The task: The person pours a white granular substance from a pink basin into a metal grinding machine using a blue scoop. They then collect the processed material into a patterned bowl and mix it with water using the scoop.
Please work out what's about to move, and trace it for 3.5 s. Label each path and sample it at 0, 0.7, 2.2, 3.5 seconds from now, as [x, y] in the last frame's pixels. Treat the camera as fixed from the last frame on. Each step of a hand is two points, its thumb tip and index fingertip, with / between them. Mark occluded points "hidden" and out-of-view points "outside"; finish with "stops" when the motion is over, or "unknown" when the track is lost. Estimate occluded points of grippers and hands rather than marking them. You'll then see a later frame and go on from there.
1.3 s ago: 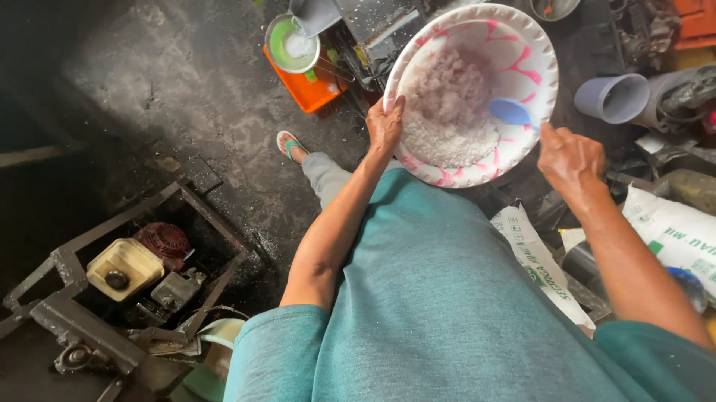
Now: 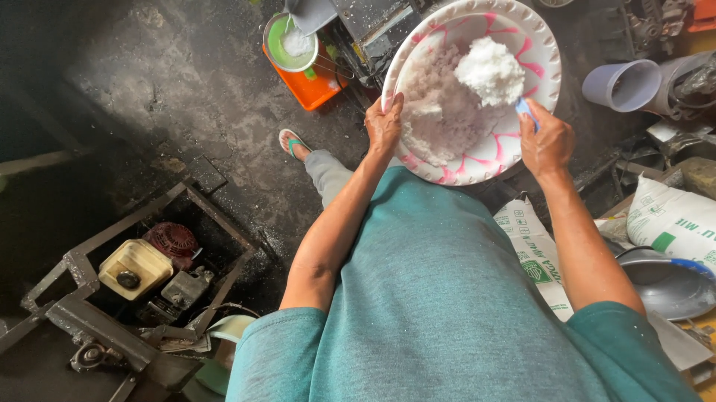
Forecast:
blue plastic scoop: [509, 92] [476, 98] [453, 108] hidden
right hand: [524, 115]/[526, 100] [507, 143]/[503, 122] [468, 120]/[463, 108] unknown

